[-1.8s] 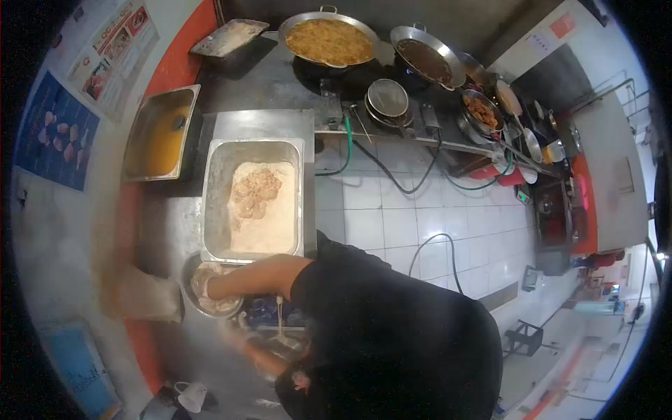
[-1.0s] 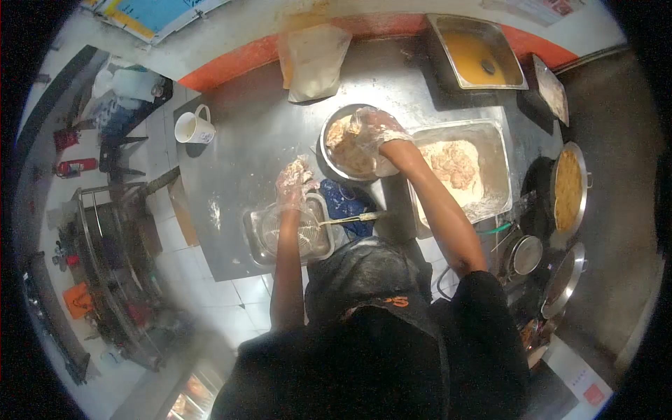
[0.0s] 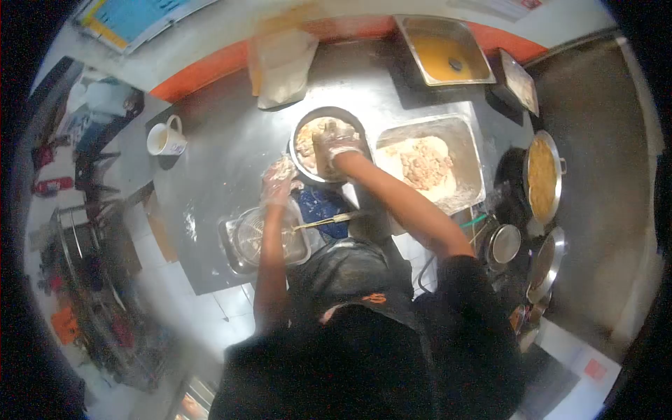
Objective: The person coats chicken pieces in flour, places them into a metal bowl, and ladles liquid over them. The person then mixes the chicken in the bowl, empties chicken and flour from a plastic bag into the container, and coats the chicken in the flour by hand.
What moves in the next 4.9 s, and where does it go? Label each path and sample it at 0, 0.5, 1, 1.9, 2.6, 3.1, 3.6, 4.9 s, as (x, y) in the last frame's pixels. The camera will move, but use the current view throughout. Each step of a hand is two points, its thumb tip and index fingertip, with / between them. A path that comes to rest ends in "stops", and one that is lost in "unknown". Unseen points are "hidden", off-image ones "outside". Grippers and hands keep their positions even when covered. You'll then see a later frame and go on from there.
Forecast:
raw chicken pieces: (323, 142) (335, 136) (353, 128) (321, 139) (348, 129) (318, 145) (317, 139) (328, 144)
left hand: (293, 171)/(289, 161) (282, 178)/(280, 172) (286, 178)/(285, 169) (301, 174)/(298, 166) (306, 177)/(302, 169) (304, 183)/(302, 170) (304, 180)/(301, 170) (308, 179)/(305, 170)
right hand: (333, 157)/(326, 141) (330, 141)/(332, 126) (368, 137)/(365, 116) (317, 150)/(318, 136) (346, 144)/(352, 122) (321, 152)/(319, 140) (311, 140)/(314, 128) (330, 159)/(329, 148)

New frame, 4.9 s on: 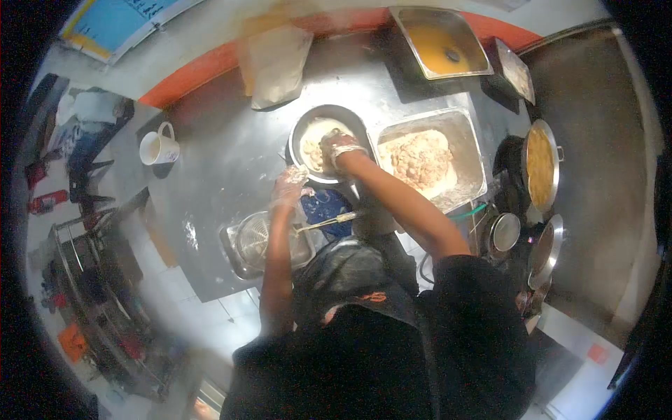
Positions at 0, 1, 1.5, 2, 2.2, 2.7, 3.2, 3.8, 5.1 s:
raw chicken pieces: (329, 144) (399, 125) (320, 143) (324, 140) (334, 129) (409, 161) (321, 145) (324, 137) (316, 153)
right hand: (331, 160)/(329, 148) (398, 144)/(394, 124) (324, 151)/(322, 140) (319, 149)/(318, 146) (331, 131)/(329, 127) (440, 147)/(436, 126) (314, 158)/(312, 145) (320, 143)/(320, 136) (312, 168)/(309, 164)

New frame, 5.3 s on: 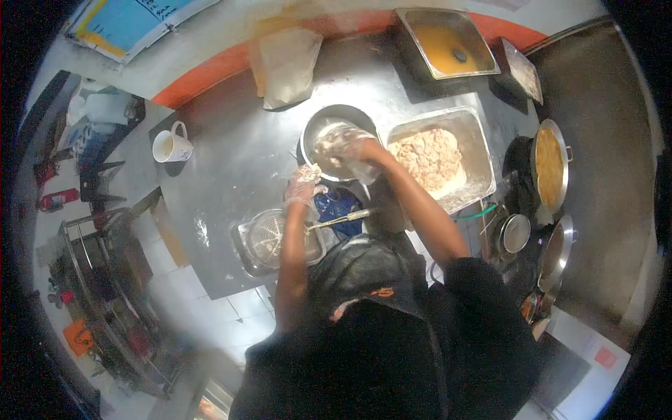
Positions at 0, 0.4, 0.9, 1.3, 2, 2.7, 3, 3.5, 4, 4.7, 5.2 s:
clear plastic bag of flour: (289, 69) (289, 69) (289, 69) (289, 69) (317, 71) (408, 86) (423, 168) (459, 145) (493, 129) (458, 156) (433, 154)
rectangular steel pan of flour: (440, 163) (440, 163) (443, 170) (438, 165) (443, 203) stops
raw chicken pieces: (334, 145) (422, 150) (430, 167) (430, 167) (430, 167) (430, 167) (430, 167) (430, 167) hidden hidden hidden
left hand: (323, 180)/(316, 166) (313, 180)/(314, 173) (430, 217)/(430, 203) (380, 168)/(377, 160) unknown
right hand: (340, 161)/(330, 154) (430, 149)/(438, 141) (470, 166)/(445, 152) (457, 161)/(460, 152) (458, 81)/(463, 40) (574, 76)/(552, 25) (494, 177)/(486, 156) (486, 167)/(482, 159) (504, 166)/(502, 157) (488, 159)/(485, 150) (488, 153)/(482, 147)

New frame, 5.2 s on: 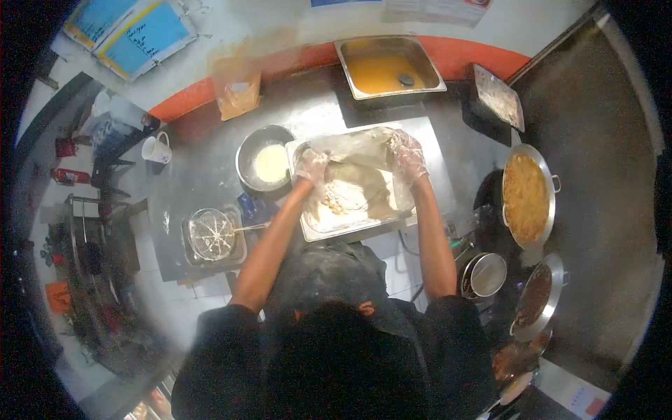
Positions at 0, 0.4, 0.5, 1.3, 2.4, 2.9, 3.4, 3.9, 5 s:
clear plastic bag of flour: (357, 155) (366, 152) (360, 144) (371, 138) (308, 138) (261, 171) (187, 194) (175, 284) hidden
left hand: (322, 166)/(321, 155) (311, 152)/(310, 136) (319, 148)/(321, 128) (355, 127)/(377, 107) (289, 144)/(291, 126) (236, 174)/(235, 158) (179, 244)/(172, 235) (197, 299)/(193, 298) (179, 225)/(181, 217)
right hand: (392, 141)/(387, 137) (417, 146)/(414, 137) (415, 154)/(413, 146) (397, 166)/(395, 161) (398, 159)/(402, 144) (386, 215)/(386, 187) (328, 203)/(324, 186) (383, 165)/(381, 151) (368, 160)/(357, 152)

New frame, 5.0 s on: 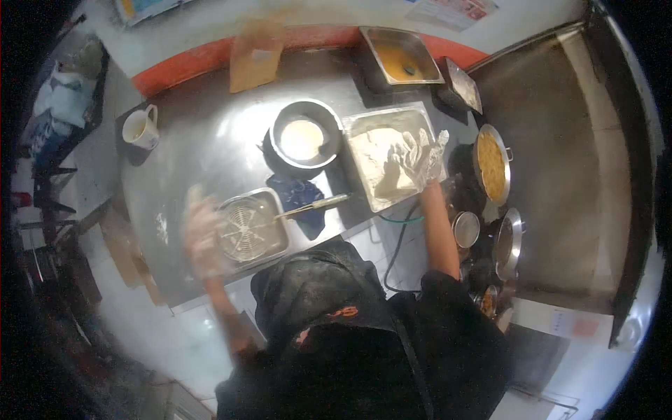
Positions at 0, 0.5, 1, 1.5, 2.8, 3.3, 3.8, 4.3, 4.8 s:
raw chicken pieces: hidden hidden hidden hidden (373, 144) (369, 151) (375, 150) (370, 149) (391, 145)
left hand: (212, 229)/(211, 216) (420, 195)/(419, 183) (386, 157)/(368, 146) (362, 149)/(353, 141) (358, 159)/(349, 157) (364, 164)/(358, 163) (364, 157)/(361, 161) (367, 182)/(365, 170) (385, 154)/(381, 151)
right hand: (441, 140)/(418, 132) (437, 142)/(430, 126) (409, 127)/(408, 123) (395, 138)/(388, 139) (404, 146)/(401, 147) (395, 161)/(388, 163) (404, 153)/(395, 158) (399, 172)/(398, 172) (425, 148)/(414, 149)

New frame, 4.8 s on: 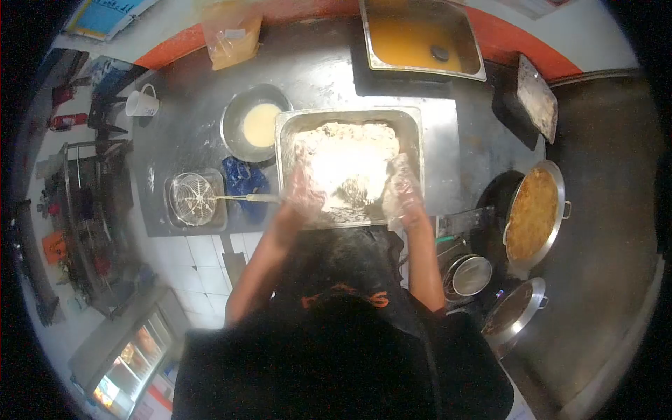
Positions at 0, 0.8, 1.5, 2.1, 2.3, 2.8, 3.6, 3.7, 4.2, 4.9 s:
raw chicken pieces: (346, 155) (343, 161) (348, 166) (344, 158) (347, 150) (344, 160) (344, 157) (345, 158) (344, 171) (344, 159)
left hand: (328, 166)/(335, 160) (322, 139)/(319, 130) (332, 141)/(328, 132) (328, 136)/(328, 141) (318, 138)/(323, 139) (327, 157)/(320, 148) (321, 174)/(322, 155) (320, 174)/(322, 155) (322, 174)/(320, 156) (317, 181)/(323, 174)
right hand: (394, 172)/(386, 167) (369, 138)/(382, 140) (369, 144)/(375, 143) (366, 140)/(369, 137) (376, 136)/(374, 135) (368, 146)/(379, 144) (369, 172)/(368, 160) (379, 166)/(375, 158) (371, 175)/(371, 168) (364, 186)/(369, 184)

